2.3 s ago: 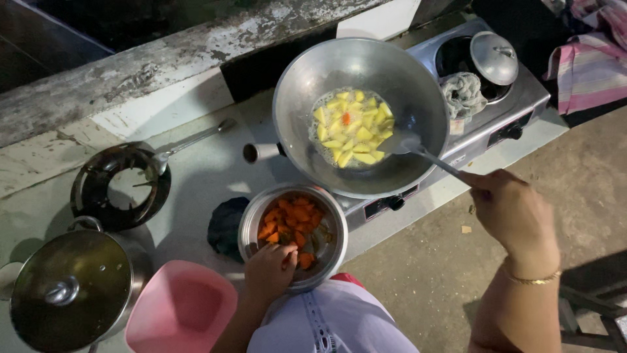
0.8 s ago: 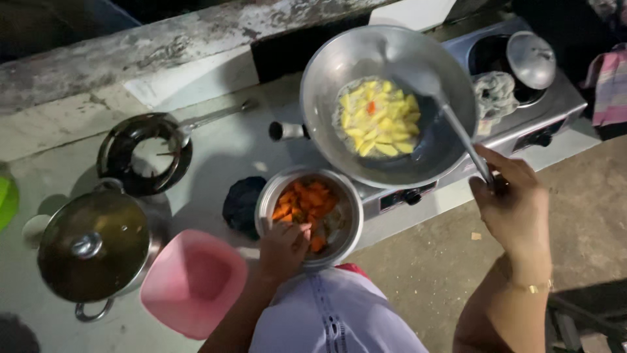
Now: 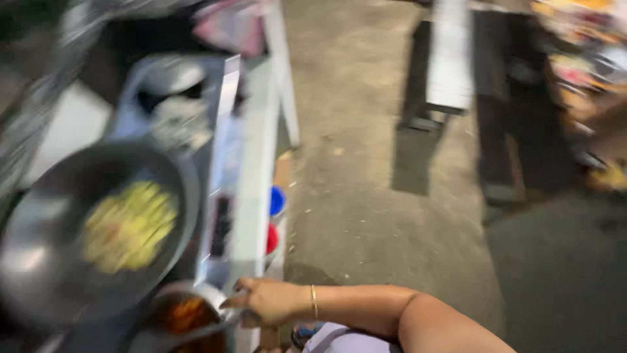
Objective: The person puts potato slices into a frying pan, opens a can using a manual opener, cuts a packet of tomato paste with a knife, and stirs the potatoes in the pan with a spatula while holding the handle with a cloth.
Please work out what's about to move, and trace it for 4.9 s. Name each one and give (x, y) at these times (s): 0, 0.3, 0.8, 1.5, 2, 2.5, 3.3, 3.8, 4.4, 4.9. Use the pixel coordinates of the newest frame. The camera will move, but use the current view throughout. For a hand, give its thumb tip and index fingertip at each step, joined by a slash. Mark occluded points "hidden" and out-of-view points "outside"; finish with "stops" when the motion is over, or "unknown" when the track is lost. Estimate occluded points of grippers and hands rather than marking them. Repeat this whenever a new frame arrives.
left hand: (290, 335)/(289, 335) (376, 274)/(376, 277) (549, 228)/(540, 227) outside outside outside outside outside outside outside
right hand: (247, 326)/(227, 307) (387, 266)/(376, 245) (606, 227)/(601, 216) outside outside outside outside outside outside outside

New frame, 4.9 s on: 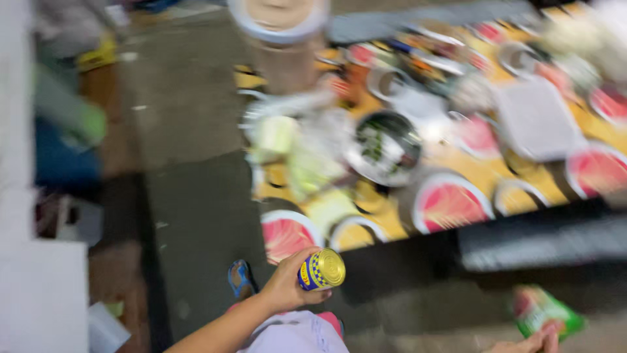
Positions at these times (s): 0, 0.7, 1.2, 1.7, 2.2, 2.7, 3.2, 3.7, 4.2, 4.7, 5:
small yellow and blue can with gold lid: (321, 271) (18, 115) outside outside outside outside stops
green tomato paste packet: (545, 313) (195, 95) (127, 11) outside outside outside outside outside stops
left hand: (328, 296)/(322, 254) (55, 126)/(37, 115) (13, 5)/outside outside outside outside outside outside outside outside outside
right hand: (543, 291)/(572, 295) (149, 57)/(150, 52) outside outside outside outside outside outside outside outside outside

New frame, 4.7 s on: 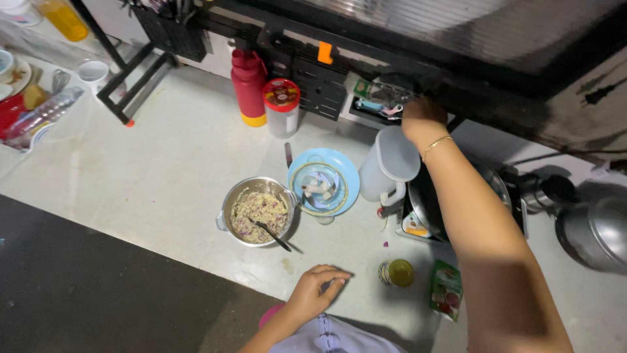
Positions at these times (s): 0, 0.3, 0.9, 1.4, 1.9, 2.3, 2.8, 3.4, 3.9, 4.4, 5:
metal manual can opener: (392, 112) (404, 111) (423, 261) (460, 292) (446, 280) (415, 278) (416, 276) (414, 278) (412, 288) (404, 291) (408, 291)
left hand: (342, 283)/(348, 278) (354, 206)/(357, 208) (367, 72)/(366, 70) (375, 70)/(369, 63) (399, 295)/(400, 292) (407, 294)/(407, 296) (406, 287)/(415, 293) (412, 285)/(418, 295) (404, 288)/(403, 296) (402, 301)/(392, 302) (402, 298)/(395, 297)
right hand: (414, 110)/(417, 112) (419, 123)/(419, 121) (433, 263)/(423, 268) (464, 307)/(448, 305) (436, 295)/(433, 294) (412, 297)/(416, 291) (413, 293)/(420, 288) (405, 297)/(423, 293) (412, 309)/(413, 303) (413, 280)/(403, 291) (417, 295)/(420, 292)

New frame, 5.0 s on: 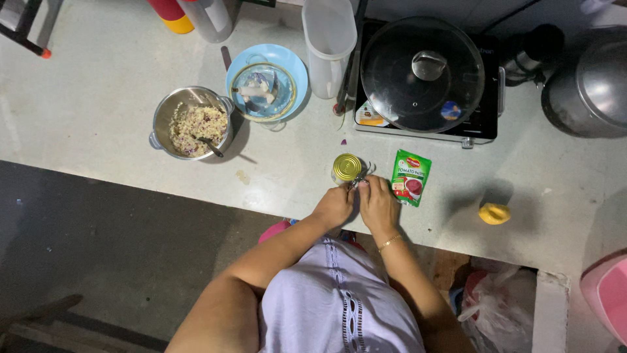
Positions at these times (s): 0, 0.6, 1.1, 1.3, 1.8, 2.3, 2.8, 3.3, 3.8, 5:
right hand: (365, 183)/(369, 181) (377, 180)/(368, 191) (375, 175)/(365, 184) (372, 179)/(360, 186) (356, 183)/(366, 181) (371, 170)/(362, 181) (353, 183)/(363, 179) (366, 175)/(359, 181) (358, 181)/(363, 180) (367, 176)/(357, 183)

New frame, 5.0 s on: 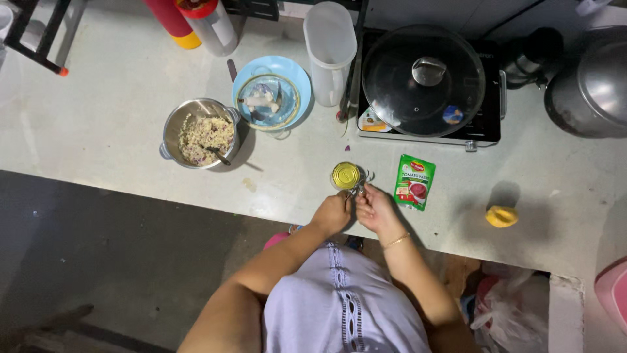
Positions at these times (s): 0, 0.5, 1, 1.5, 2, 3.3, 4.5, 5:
small yellow and blue can with gold lid: (346, 176) (346, 176) (345, 180) (344, 181) (344, 179) (342, 187) (343, 183) (317, 175)
metal manual can opener: (359, 188) (356, 190) (357, 191) (357, 192) (354, 190) (364, 167) stops
left hand: (349, 200)/(347, 200) (351, 199)/(347, 199) (350, 201)/(347, 200) (349, 200)/(346, 200) (351, 203)/(349, 200) (343, 200)/(344, 171) (341, 199)/(340, 166) (320, 190)/(310, 159)
right hand: (371, 182)/(362, 189) (363, 183)/(364, 190) (368, 190)/(370, 193) (367, 179)/(363, 193) (365, 184)/(363, 191) (337, 195)/(351, 171) (357, 188)/(363, 190) (367, 177)/(365, 176)

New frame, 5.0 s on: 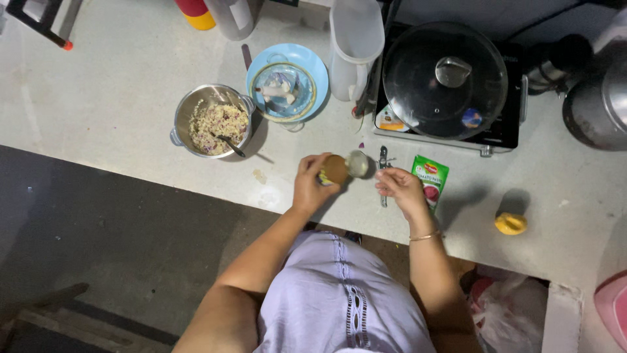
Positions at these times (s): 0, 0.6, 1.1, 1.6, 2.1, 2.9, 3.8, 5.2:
small yellow and blue can with gold lid: (332, 171) (300, 157) (300, 156) (300, 156) (300, 156) (300, 156) (300, 156) hidden
green tomato paste packet: (429, 181) (429, 181) (429, 181) (429, 181) (429, 181) (421, 178) (403, 221) outside
metal manual can opener: (384, 172) (367, 164) outside hidden hidden hidden hidden hidden
left hand: (336, 187)/(328, 155) (314, 166)/(285, 141) (280, 190)/(260, 155) (254, 187)/(250, 167) (265, 193)/(269, 176) (367, 231)/(373, 212) (434, 229)/(431, 222) outside
right hand: (383, 177)/(381, 175) (376, 179)/(382, 169) outside outside (436, 108)/(436, 108) (409, 187)/(422, 178) (418, 235)/(420, 226) outside

